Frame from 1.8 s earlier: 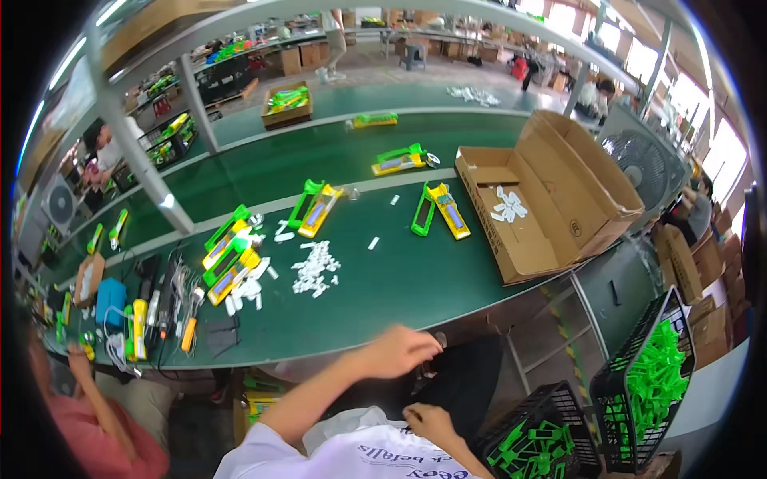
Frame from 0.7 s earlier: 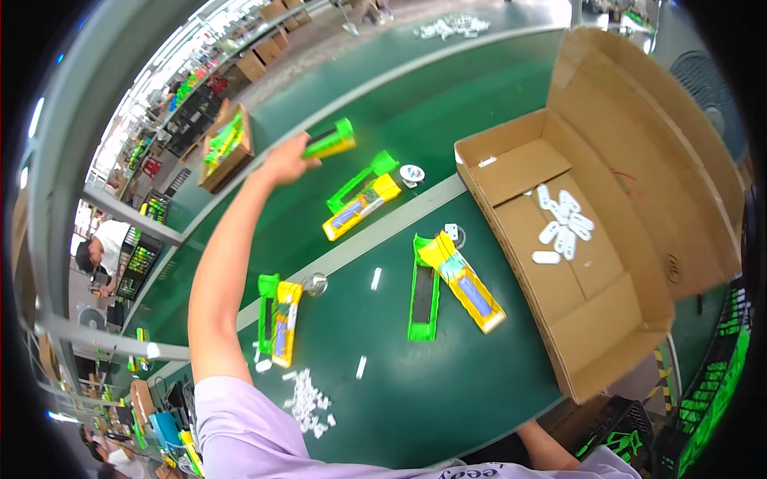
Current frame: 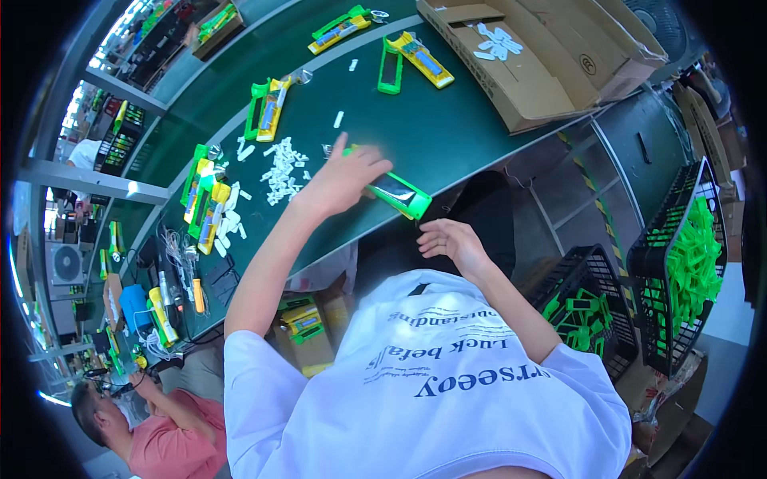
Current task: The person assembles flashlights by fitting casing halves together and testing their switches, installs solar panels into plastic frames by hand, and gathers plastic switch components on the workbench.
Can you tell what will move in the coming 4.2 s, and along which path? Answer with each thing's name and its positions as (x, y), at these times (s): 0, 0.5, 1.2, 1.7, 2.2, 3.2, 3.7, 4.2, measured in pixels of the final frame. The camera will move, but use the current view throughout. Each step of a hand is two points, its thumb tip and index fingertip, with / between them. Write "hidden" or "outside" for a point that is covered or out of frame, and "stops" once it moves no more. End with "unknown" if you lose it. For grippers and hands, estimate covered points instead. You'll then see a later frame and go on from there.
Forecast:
green and yellow flashlight: (389, 189) (375, 133) (406, 171) (405, 189) (407, 193) (422, 195) (427, 183) (352, 128)
left hand: (363, 187)/(385, 167) (382, 186)/(347, 167) (392, 228)/(374, 180) (380, 204)/(371, 175) (382, 209)/(374, 178) (405, 227)/(390, 180) (406, 224)/(392, 190) (409, 217)/(393, 193)
right hand: (439, 223)/(422, 231) (399, 217)/(391, 234) (397, 194)/(380, 190) (406, 197)/(389, 193) (414, 205)/(395, 185) (417, 206)/(401, 186) (402, 209)/(394, 198) (411, 229)/(392, 181)

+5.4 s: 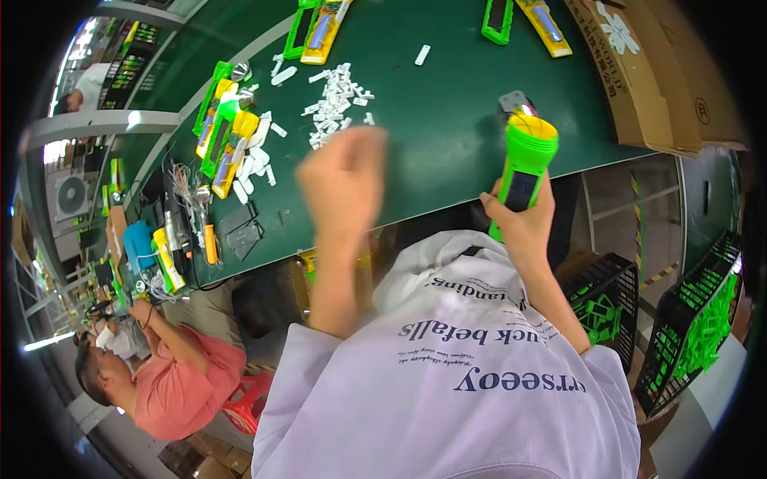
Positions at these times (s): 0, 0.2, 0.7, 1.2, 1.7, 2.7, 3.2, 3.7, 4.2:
green and yellow flashlight: (523, 175) (526, 178) (525, 180) (526, 183) (509, 190) (515, 197) (513, 198) (520, 195) (502, 207)
white oval plastic cover: hidden hidden (244, 167) (271, 167) (296, 174) (504, 195) (500, 188) (508, 185) (487, 202)
left hand: (384, 150)/(375, 144) (249, 168)/(241, 171) (255, 161)/(241, 171) (262, 164)/(257, 170) (303, 183)/(293, 169) (503, 207)/(497, 182) (501, 201)/(496, 172) (508, 209)/(505, 196) (513, 197)/(502, 187)
right hand: (480, 195)/(504, 169) (495, 203)/(506, 169) (493, 202)/(508, 180) (495, 207)/(506, 177) (487, 225)/(487, 184) (492, 236)/(492, 185) (490, 235)/(489, 187) (495, 230)/(499, 188) (484, 252)/(479, 232)

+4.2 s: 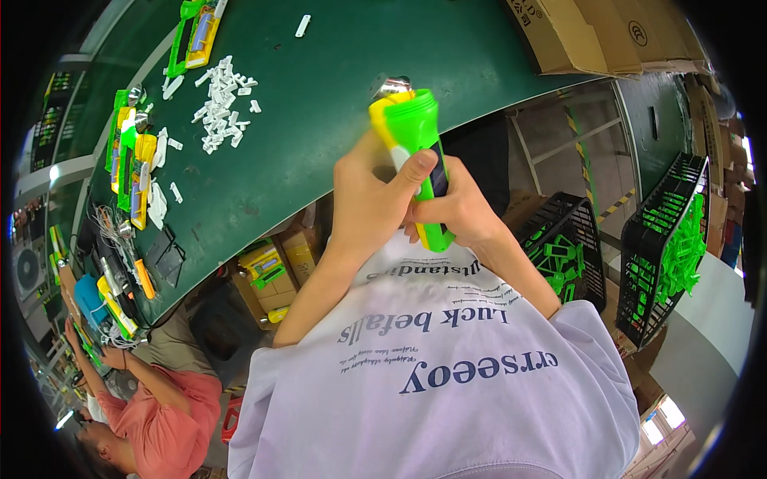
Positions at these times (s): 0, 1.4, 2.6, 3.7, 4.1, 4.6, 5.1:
green and yellow flashlight: (418, 162) (399, 165) (398, 188) (392, 190) (404, 184) (422, 186) (451, 173)
white oval plastic cover: (400, 159) hidden hidden (386, 182) (402, 176) (430, 176) (470, 162)
left hand: (427, 148)/(416, 140) (411, 143)/(401, 124) (430, 187)/(402, 137) (379, 91)/(396, 117) (398, 79)/(413, 105) (426, 89)/(413, 119) (256, 83)/(253, 77)
right hand: (406, 215)/(398, 195) (394, 202)/(415, 170) (419, 196)/(432, 172) (383, 225)/(367, 209) (377, 215)/(381, 205) (398, 207)/(397, 201) (462, 195)/(424, 181)

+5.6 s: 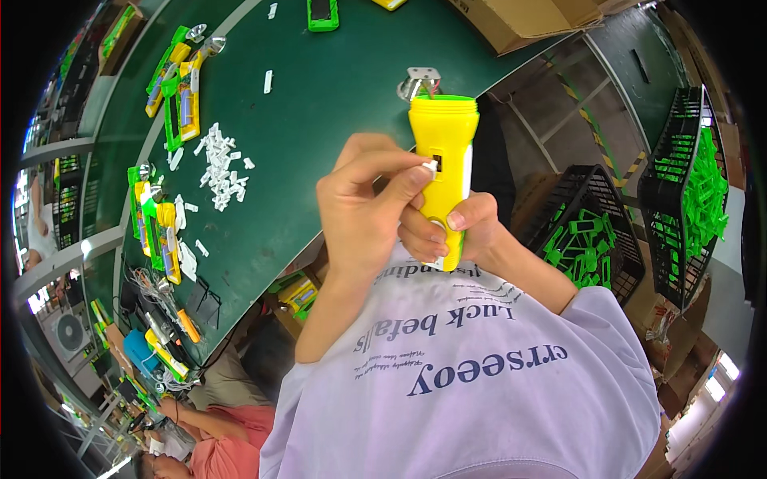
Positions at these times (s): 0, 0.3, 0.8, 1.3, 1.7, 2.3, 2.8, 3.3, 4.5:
green and yellow flashlight: (445, 177) (447, 179) (443, 191) (439, 193) (437, 196) (362, 144) (148, 49) (121, 87) (306, 83)
white oval plastic cover: (467, 170) (468, 174) (462, 183) (457, 186) (455, 191) (349, 123) (159, 54) hidden hidden
left hand: (424, 175)/(422, 165) (435, 175)/(425, 168) (425, 168)/(432, 151) (421, 172)/(431, 153) (419, 177)/(428, 156) (367, 182)/(346, 120) (160, 64)/(153, 77) (126, 92)/(128, 104) (289, 196)/(276, 137)
right hand: (455, 221)/(423, 204) (452, 225)/(416, 210) (424, 233)/(420, 228) (424, 232)/(418, 229) (423, 239)/(417, 232) (406, 125)/(375, 104) (413, 105)/(411, 84) (426, 115)/(422, 97) (309, 95)/outside

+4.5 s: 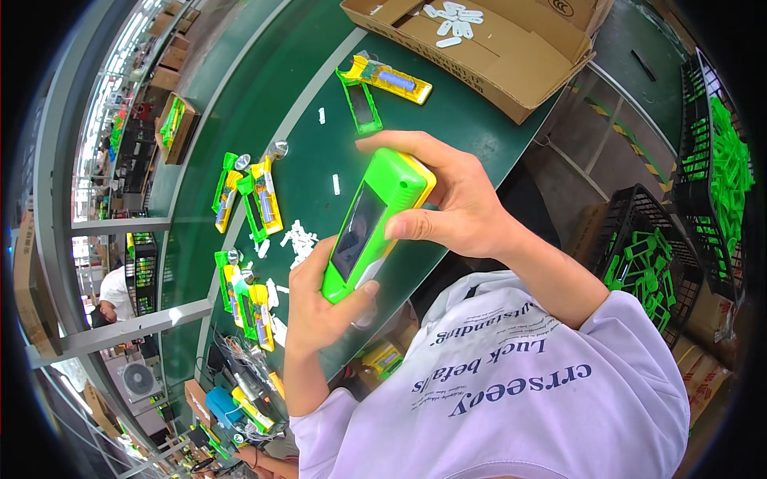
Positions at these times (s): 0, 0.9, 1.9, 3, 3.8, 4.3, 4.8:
green and yellow flashlight: (375, 225) (340, 230) (379, 231) (180, 226) (192, 241) stops
green and yellow flashlight: (226, 195) (226, 195) (226, 195) (226, 195) (226, 195) (206, 207) (188, 200)
left hand: (373, 288)/(355, 243) (391, 275)/(366, 247) (417, 280)/(386, 251) (191, 229)/(187, 245) (214, 216)/(213, 213) (230, 229)/(218, 214) (213, 209)/(200, 200)
right hand: (380, 238)/(364, 148) (364, 203)/(356, 162) (378, 211)/(371, 176) (466, 225)/(457, 208) (463, 223)/(454, 205) stops

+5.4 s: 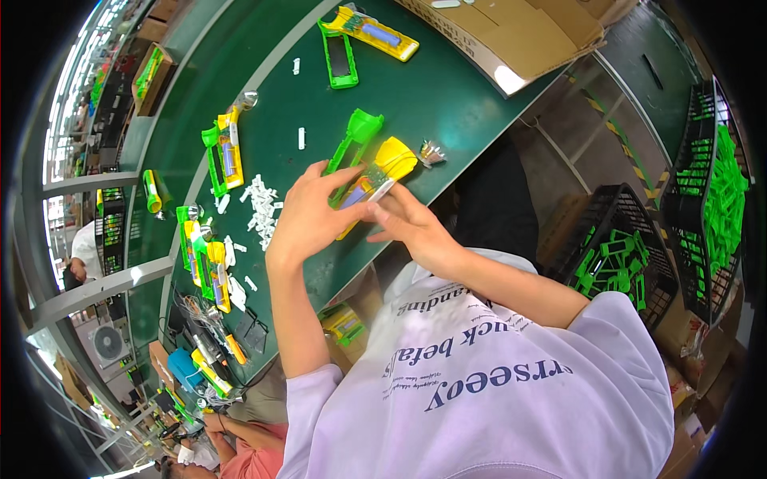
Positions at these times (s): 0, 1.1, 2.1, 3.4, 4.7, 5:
green and yellow flashlight: (366, 171) (384, 210) (403, 212) (406, 219) (430, 192) (450, 187)
left hand: (368, 214)/(350, 173) (358, 205)/(357, 182) (413, 235)/(380, 198) (420, 238)/(390, 203) (289, 233)/(286, 228) (224, 292)/(221, 292)
right hand: (379, 213)/(372, 177) (411, 196)/(389, 199) (413, 194)/(398, 190) (410, 210)/(396, 202) (408, 207)/(420, 188) (433, 206)/(434, 178)

